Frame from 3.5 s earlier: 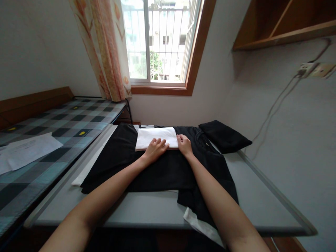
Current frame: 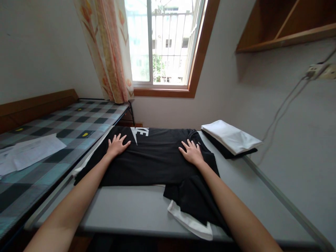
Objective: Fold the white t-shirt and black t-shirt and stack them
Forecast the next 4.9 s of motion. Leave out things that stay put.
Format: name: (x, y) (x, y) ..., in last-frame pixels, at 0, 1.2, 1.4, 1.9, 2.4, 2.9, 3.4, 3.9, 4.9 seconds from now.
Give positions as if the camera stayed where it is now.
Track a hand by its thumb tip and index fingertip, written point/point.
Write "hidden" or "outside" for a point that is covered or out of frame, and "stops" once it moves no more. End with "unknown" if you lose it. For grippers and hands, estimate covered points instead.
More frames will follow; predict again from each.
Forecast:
black Nike t-shirt: (156, 157) (159, 154) (159, 153) (158, 151) (157, 152) (157, 151) (158, 150) stops
white t-shirt with yellow tag: (189, 223) (190, 213) (191, 207) (189, 201) (189, 200) (189, 200) (187, 197) (186, 194) (183, 191)
left hand: (130, 141)/(126, 135) (134, 148)/(129, 139) (133, 148)/(128, 139) (134, 145)/(133, 139) (134, 146)/(134, 140) (134, 146)/(134, 141) (141, 150)/(139, 141) unknown
right hand: (179, 148)/(182, 142) (190, 155)/(192, 146) (190, 152)/(191, 144) (193, 149)/(193, 144) (194, 150)/(194, 146) (202, 148)/(205, 150) (191, 150)/(193, 144) (194, 159)/(196, 159) (188, 166)/(193, 166)

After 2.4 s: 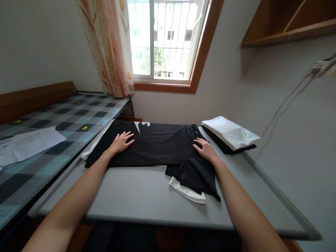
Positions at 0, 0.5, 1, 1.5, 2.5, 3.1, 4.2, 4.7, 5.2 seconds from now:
white t-shirt with yellow tag: (186, 193) (186, 193) (186, 189) (184, 187) (182, 184) stops
left hand: (134, 140)/(134, 135) (134, 140)/(134, 135) (141, 144)/(139, 136) unknown
right hand: (194, 145)/(193, 142) (201, 143)/(205, 145) (191, 146)/(192, 140) (193, 154)/(195, 154) (188, 161)/(193, 160) (198, 150)/(201, 151) (208, 150)/(202, 148) (209, 143)/(202, 146) (199, 145)/(198, 142)

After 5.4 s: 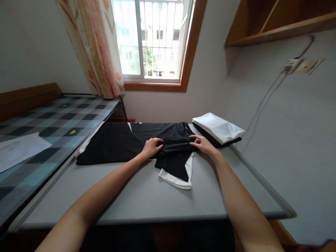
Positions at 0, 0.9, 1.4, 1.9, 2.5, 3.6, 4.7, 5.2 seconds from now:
left hand: (162, 145)/(164, 143) (159, 144)/(160, 142) (159, 145)/(160, 143) (170, 153)/(168, 152) (168, 147)/(168, 146) (145, 148)/(145, 139) (132, 151)/(134, 144) (132, 152)/(134, 144)
right hand: (189, 143)/(188, 139) (189, 140)/(190, 139) (190, 140)/(191, 139) (190, 140)/(191, 140) (188, 137)/(188, 136) (175, 147)/(176, 139) (180, 152)/(174, 145) (180, 151)/(173, 145)

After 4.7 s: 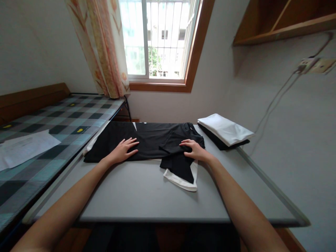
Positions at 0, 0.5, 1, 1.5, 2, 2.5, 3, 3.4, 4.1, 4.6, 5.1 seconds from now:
white t-shirt with yellow tag: (180, 182) (180, 182) (180, 182) (180, 182) (182, 185) (184, 188) (184, 188) (184, 191) (186, 196) stops
left hand: (137, 151)/(139, 143) (138, 151)/(140, 144) (138, 151)/(139, 143) (139, 152)/(140, 141) (139, 154)/(140, 143) (141, 156)/(143, 146) (144, 155)/(146, 145) (144, 157)/(146, 146) (145, 168)/(151, 158) (114, 162)/(118, 162) (121, 137)/(121, 136)
right hand: (185, 153)/(179, 146) (185, 152)/(179, 146) (185, 152)/(178, 148) (186, 152)/(180, 148) (188, 153)/(182, 152) (188, 149)/(182, 148) (188, 151)/(183, 150) (190, 153)/(190, 157) (196, 146)/(194, 145) (201, 148)/(200, 147) (198, 138)/(199, 136)

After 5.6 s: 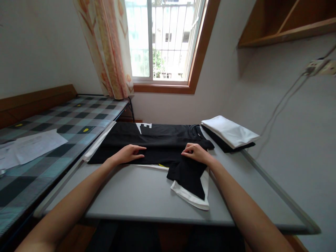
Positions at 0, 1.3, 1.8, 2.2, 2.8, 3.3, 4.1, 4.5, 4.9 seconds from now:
black Nike t-shirt: (158, 146) (160, 152) (159, 152) stops
white t-shirt with yellow tag: (190, 197) (201, 221) stops
left hand: (145, 157)/(147, 151) (145, 167)/(146, 162) (119, 142)/(115, 141) (116, 141)/(109, 141) (116, 134)/(113, 133) (116, 135)/(113, 134) (114, 138)/(115, 137) stops
right hand: (182, 152)/(183, 155) (193, 167)/(192, 168) (176, 142)/(178, 145) (174, 144)/(177, 145) (175, 138)/(176, 138) (198, 137)/(200, 139) (206, 141)/(206, 144) (206, 141)/(207, 145) (209, 143)/(207, 144)

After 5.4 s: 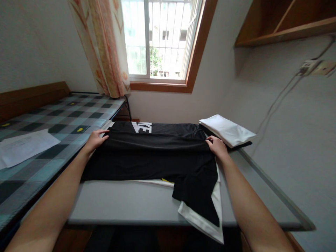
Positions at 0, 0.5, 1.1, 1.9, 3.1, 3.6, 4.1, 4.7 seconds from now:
black Nike t-shirt: (155, 152) (156, 152) (156, 152) (156, 152) (156, 165) stops
white t-shirt with yellow tag: (201, 223) (201, 223) (201, 223) (201, 223) (161, 214) stops
left hand: (109, 136)/(110, 132) (109, 137)/(110, 133) (128, 139)/(128, 135) (131, 146)/(131, 136) (134, 142)/(133, 138) (125, 140)/(123, 140) (129, 143)/(127, 136) (129, 143)/(126, 135)
right hand: (206, 141)/(206, 141) (207, 140)/(207, 139) (184, 141)/(184, 137) (185, 145)/(186, 138) (168, 144)/(171, 143) (167, 143)/(170, 144) (169, 143)/(171, 140) (171, 142)/(173, 138)

